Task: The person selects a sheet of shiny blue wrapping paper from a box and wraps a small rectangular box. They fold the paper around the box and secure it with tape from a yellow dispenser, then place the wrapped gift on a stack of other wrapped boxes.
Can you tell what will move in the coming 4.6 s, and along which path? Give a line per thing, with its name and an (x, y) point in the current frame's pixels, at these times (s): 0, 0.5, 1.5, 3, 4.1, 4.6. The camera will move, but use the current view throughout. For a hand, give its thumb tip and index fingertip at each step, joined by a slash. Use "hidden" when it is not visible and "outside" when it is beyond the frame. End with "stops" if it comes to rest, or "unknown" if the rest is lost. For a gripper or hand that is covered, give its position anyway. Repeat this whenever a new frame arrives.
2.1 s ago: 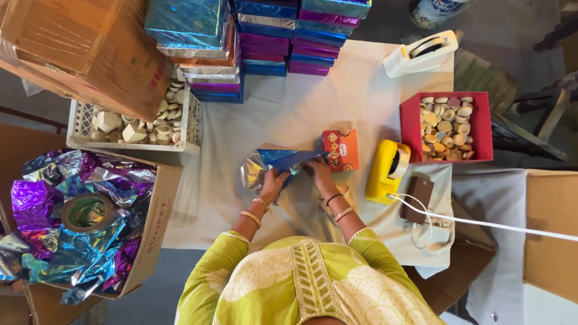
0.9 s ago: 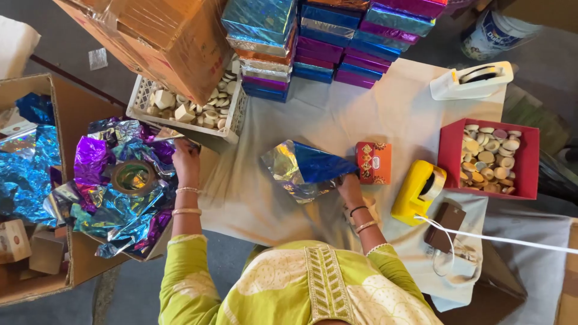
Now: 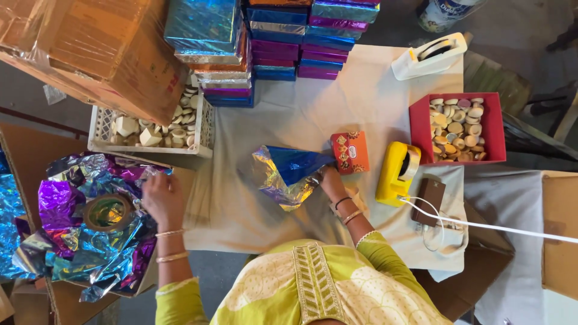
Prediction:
shiny blue wrapping paper sheet: (290, 173) (293, 174) (284, 164) (283, 167) (296, 180) (304, 154)
small orange patterned box: (350, 153) (350, 153) (350, 153) (320, 158) (298, 163) (304, 160)
left hand: (171, 180)/(173, 183) (296, 179)/(302, 168) (309, 179)/(311, 156) (304, 171)/(303, 152) (285, 156)/(282, 154) (293, 146)/(287, 141)
right hand: (317, 174)/(319, 170) (322, 171)/(313, 161) (328, 172)/(323, 164) (331, 164)/(329, 157) (322, 160)/(329, 141) (329, 153)/(335, 136)

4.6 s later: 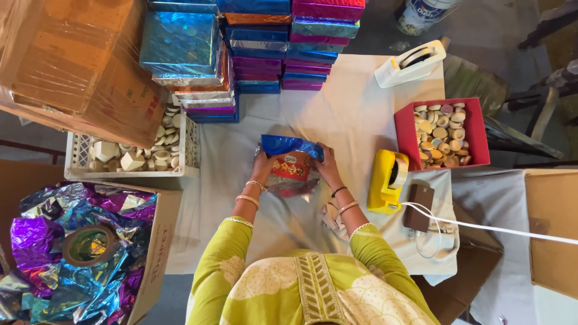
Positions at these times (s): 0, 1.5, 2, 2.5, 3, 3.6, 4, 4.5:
shiny blue wrapping paper sheet: (289, 161) (285, 182) (284, 175) (285, 175) (284, 176) (286, 173) stops
small orange patterned box: (289, 168) (294, 153) (293, 158) (295, 160) (295, 162) (297, 159) (288, 156) (288, 157)
left hand: (277, 153)/(271, 149) (282, 151)/(276, 149) (281, 162)/(274, 151) (281, 168)/(276, 155) (281, 169)/(276, 156) (283, 170)/(275, 162) (274, 162)/(269, 150) (273, 162)/(268, 149)
right hand: (313, 159)/(318, 141) (307, 148)/(309, 141) (313, 145)/(308, 146) (308, 151)/(308, 142) (304, 153)/(301, 146) (313, 128)/(315, 132) (320, 128)/(320, 123) (305, 137)/(296, 131)

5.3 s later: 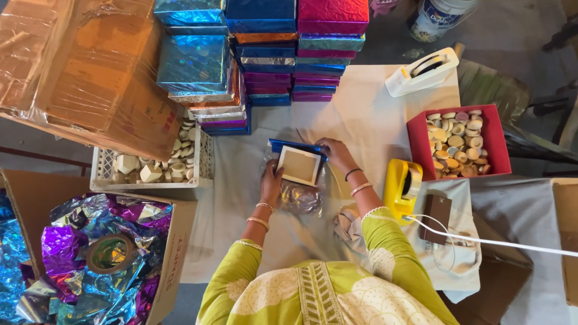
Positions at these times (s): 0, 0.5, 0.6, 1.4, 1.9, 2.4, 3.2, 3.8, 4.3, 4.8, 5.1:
shiny blue wrapping paper sheet: (296, 183) (299, 187) (299, 187) (314, 184) (311, 182) (309, 183) (316, 176) (311, 171) (314, 176) stops
small orange patterned box: (299, 166) (301, 169) (301, 169) (316, 175) (318, 171) (318, 172) (315, 171) (315, 170) (314, 178) stops
left hand: (283, 168)/(278, 161) (271, 179)/(262, 168) (273, 182)/(263, 169) (289, 166)/(291, 152) (292, 143)/(289, 142) (292, 160)/(299, 150) (310, 180)/(300, 163) (308, 186)/(303, 169) (307, 186)/(301, 167) (307, 186)/(308, 165) (308, 187)/(305, 170)
right hand: (321, 150)/(317, 143) (321, 186)/(333, 173) (323, 192)/(332, 179) (328, 196)/(326, 176) (336, 189)/(328, 173) (330, 190)/(328, 173) (328, 179)/(332, 166) (336, 149)/(337, 148) (344, 174)/(338, 171) (340, 178)/(338, 174) (329, 184)/(329, 169)

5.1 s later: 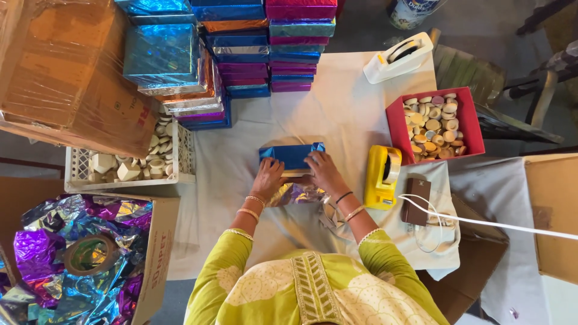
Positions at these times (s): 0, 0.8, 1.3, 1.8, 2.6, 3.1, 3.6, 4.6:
shiny blue wrapping paper sheet: (293, 168) (290, 169) (290, 164) (291, 162) (299, 164) (305, 150) stops
small orange patterned box: (294, 172) (288, 171) (294, 172) (293, 171) (307, 168) (314, 154) stops
left hand: (286, 180)/(282, 163) (256, 153)/(259, 148) (286, 183)/(291, 168) (287, 179)/(292, 165) (293, 179)/(301, 165) (300, 161)/(307, 151) stops
right hand: (306, 176)/(305, 160) (304, 178)/(297, 162) (307, 175)/(299, 164) (306, 177)/(300, 165) (408, 201)/(412, 196) (403, 196)/(403, 195) (403, 197)/(400, 195) (400, 203)/(405, 204)

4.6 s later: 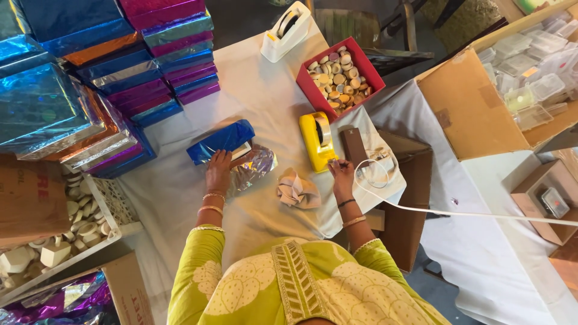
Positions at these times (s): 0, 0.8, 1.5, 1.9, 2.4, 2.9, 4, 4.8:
right hand: (335, 161)/(340, 160) (336, 166)/(338, 164) (335, 165)/(336, 165) (333, 166)/(334, 167) (268, 163)/(268, 158) (234, 147)/(237, 146) (238, 154)/(240, 151) (234, 146)/(227, 140)

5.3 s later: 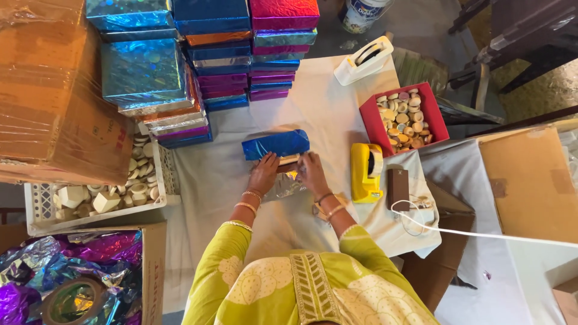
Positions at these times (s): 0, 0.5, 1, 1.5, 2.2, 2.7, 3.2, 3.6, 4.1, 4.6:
left hand: (274, 170)/(278, 158) (277, 169)/(278, 157) (267, 165)/(270, 153) (245, 153)/(240, 147) (289, 176)/(284, 155) (288, 175)/(285, 154) (285, 173)/(286, 155) (287, 173)/(286, 154) stops
right hand: (299, 163)/(303, 158) (297, 173)/(293, 167) (290, 146)/(288, 144) (288, 147)/(292, 145) (291, 147)/(293, 145) (307, 144)/(308, 144) (305, 146)/(308, 146) (304, 150)/(306, 147) (299, 153)/(293, 139) (369, 196)/(367, 193)

